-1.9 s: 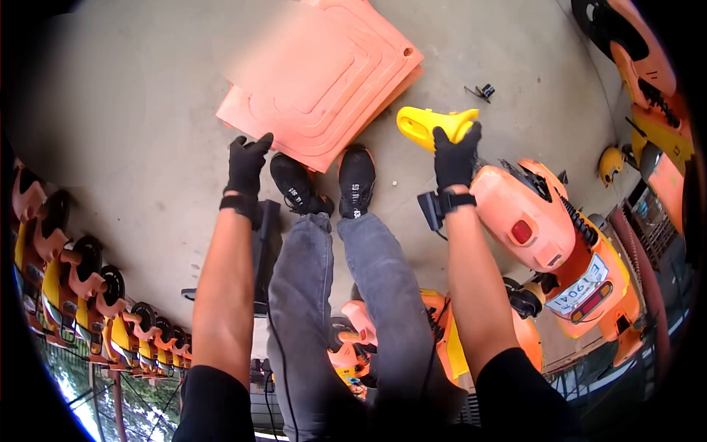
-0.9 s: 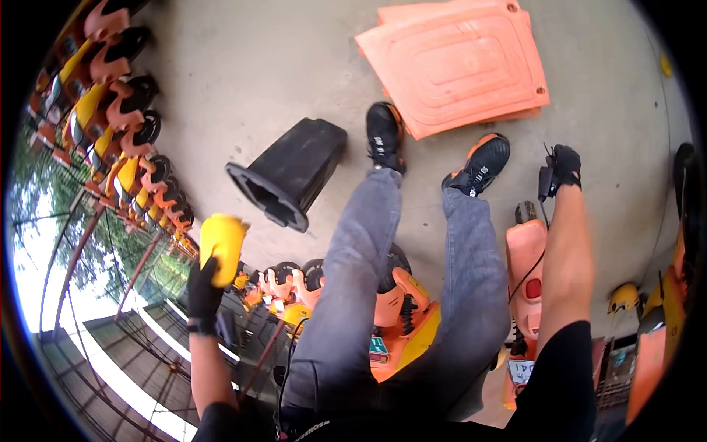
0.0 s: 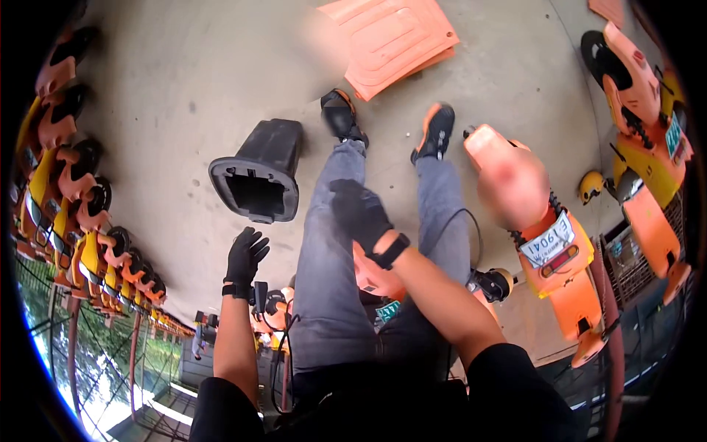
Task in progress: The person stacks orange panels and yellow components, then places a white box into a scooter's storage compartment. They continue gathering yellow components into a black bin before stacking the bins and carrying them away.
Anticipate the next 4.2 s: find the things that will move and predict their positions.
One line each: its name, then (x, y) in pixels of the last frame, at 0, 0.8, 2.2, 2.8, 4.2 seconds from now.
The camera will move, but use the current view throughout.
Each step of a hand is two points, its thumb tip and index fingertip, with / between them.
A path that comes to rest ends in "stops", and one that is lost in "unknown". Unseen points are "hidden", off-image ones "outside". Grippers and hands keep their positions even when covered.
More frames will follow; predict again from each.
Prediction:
yellow plastic component: hidden outside outside (497, 16) (266, 265)
orange plastic panel: hidden outside outside hidden (372, 44)
left hand: (246, 228)/(253, 226) (244, 240)/(248, 238) outside (503, 31)/(485, 28) (282, 279)/(273, 269)
right hand: (338, 195)/(333, 186) (500, 120)/(495, 122) outside unknown

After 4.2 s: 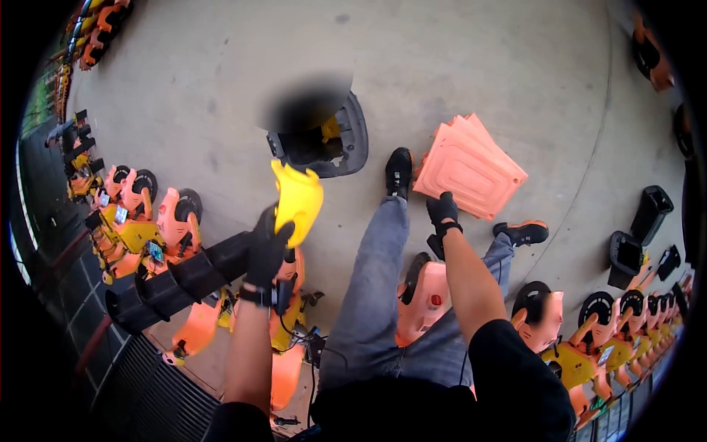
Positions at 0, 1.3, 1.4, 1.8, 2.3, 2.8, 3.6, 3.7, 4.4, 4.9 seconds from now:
orange plastic panel: (468, 172) (510, 197) stops
black plastic bin: (652, 212) (652, 212) (652, 212) (652, 212) (652, 212) (652, 212) (660, 238) (661, 246) (651, 252) (653, 240)
black plastic bin: (625, 259) (625, 259) (625, 259) (625, 259) (625, 259) (625, 259) (635, 277) (637, 282) (644, 318) (662, 302)
left hand: (291, 222)/(283, 204) (666, 246)/(662, 236) (684, 259)/(682, 247) (676, 150)/(675, 150) unknown
right hand: (431, 197)/(443, 198) (570, 328)/(566, 329) (559, 333)/(555, 332) (577, 330)/(571, 333) (611, 309)/(607, 310) (630, 279)/(621, 284) (629, 290)/(626, 291) (628, 296)/(625, 297) (631, 345)/(626, 346) (658, 326)/(656, 324)

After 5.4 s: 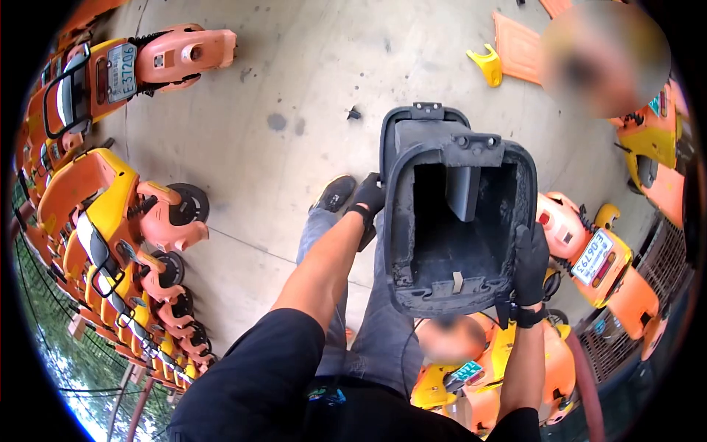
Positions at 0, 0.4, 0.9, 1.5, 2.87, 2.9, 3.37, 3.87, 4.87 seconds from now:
black plastic bin: (420, 119) (420, 110) (437, 107) hidden (372, 24) (377, 26) (379, 92) (348, 250) (353, 336)
black plastic bin: (458, 219) (452, 205) (434, 201) (461, 133) outside outside (431, 46) (421, 238) (395, 331)
left hand: (389, 177)/(390, 176) (370, 172)/(380, 173) (390, 186)/(381, 181) (418, 72)/(415, 88) outside outside (374, 50)/(372, 63) (377, 313)/(388, 302) (357, 402)/(360, 396)
right hand: (525, 224)/(518, 219) (519, 207)/(520, 210) (501, 202)/(505, 208) (563, 190)/(552, 164) (365, 140)/(369, 142) (370, 148)/(373, 150) (333, 341)/(325, 339) (275, 374)/(268, 371) (301, 389)/(294, 390)

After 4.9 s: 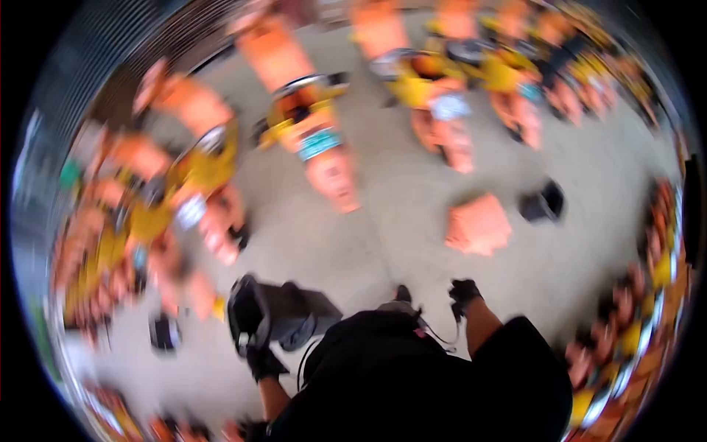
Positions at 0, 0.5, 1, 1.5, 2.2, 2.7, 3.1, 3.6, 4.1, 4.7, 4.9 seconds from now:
black plastic bin: (312, 313) (275, 384) (262, 400) (210, 399) (158, 398) (133, 387) (121, 359) hidden hidden (118, 319) (115, 319)
black plastic bin: (263, 315) (236, 380) (237, 420) (197, 418) (151, 408) (123, 390) (114, 352) (108, 320) (117, 327) stops
black plastic bin: (162, 333) (162, 333) (162, 333) (162, 333) (162, 333) (162, 333) (162, 333) (162, 333) (162, 330) (145, 335) (130, 329)
left hand: (248, 343)/(256, 336) (248, 395)/(249, 390) (254, 432)/(255, 430) (208, 429)/(208, 427) (158, 416)/(157, 412) (129, 398)/(129, 396) (119, 361)/(120, 362) (109, 332)/(111, 332) (118, 343)/(119, 342) (116, 337)/(118, 337) (115, 338)/(117, 339)
right hand: (450, 281)/(455, 289) (372, 289)/(376, 284) (255, 273)/(258, 273) (173, 303)/(173, 301) (158, 315)/(159, 315) (134, 326)/(134, 325) (145, 339)/(145, 341) (139, 346)/(142, 345) (156, 348)/(157, 343) (134, 329)/(137, 330) (117, 328)/(120, 330)

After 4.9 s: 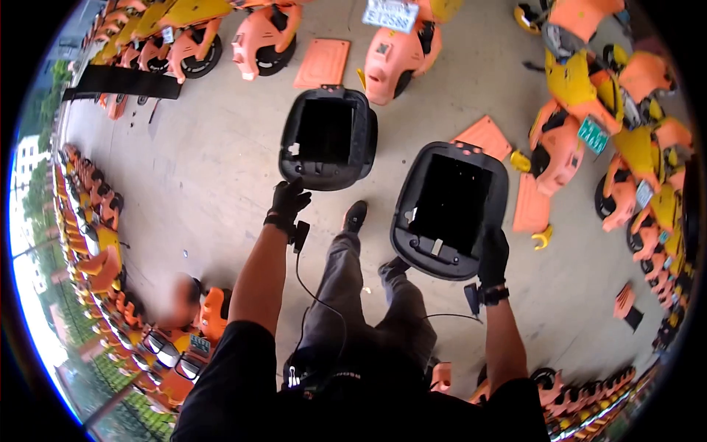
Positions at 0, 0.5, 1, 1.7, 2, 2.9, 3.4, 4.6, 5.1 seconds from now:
black plastic bin: (370, 138) (259, 162) hidden hidden hidden hidden (361, 159) (354, 144) (354, 144)
black plastic bin: (325, 138) (259, 132) hidden hidden hidden hidden (342, 157) (332, 139) (332, 139)
black plastic bin: (450, 210) (375, 112) (321, 128) (334, 132) (335, 134) (304, 136) (302, 119) (225, 166) (225, 166)
left hand: (302, 178)/(301, 180) (200, 155)/(229, 154) (216, 147)/(215, 126) (229, 132)/(227, 104) (232, 127)/(229, 100) (240, 155)/(246, 149) (240, 140)/(245, 139) (356, 272)/(356, 261) (425, 250)/(417, 256)
right hand: (487, 226)/(483, 232) (413, 157)/(406, 174) (333, 116)/(357, 101) (338, 115)/(367, 93) (334, 118)/(364, 94) (318, 184)/(352, 139) (442, 294)/(445, 297) (506, 321)/(504, 326) (536, 228)/(535, 232)

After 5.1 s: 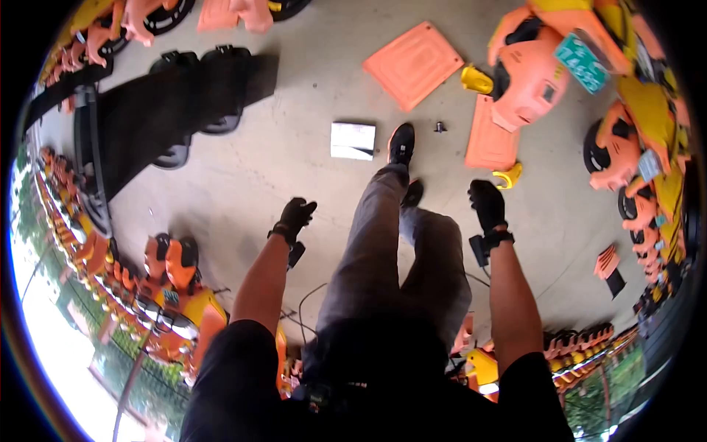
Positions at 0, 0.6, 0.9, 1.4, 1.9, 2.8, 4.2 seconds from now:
flat white box: (352, 140) (351, 137) (348, 126) (485, 30) hidden hidden hidden
left hand: (315, 202)/(306, 209) (353, 148)/(354, 152) (349, 142)/(344, 140) (371, 104)/(365, 94) (359, 183)/(352, 178) unknown
right hand: (472, 183)/(470, 186) (367, 130)/(369, 119) (370, 131)/(377, 131) (529, 93)/(524, 89) unknown

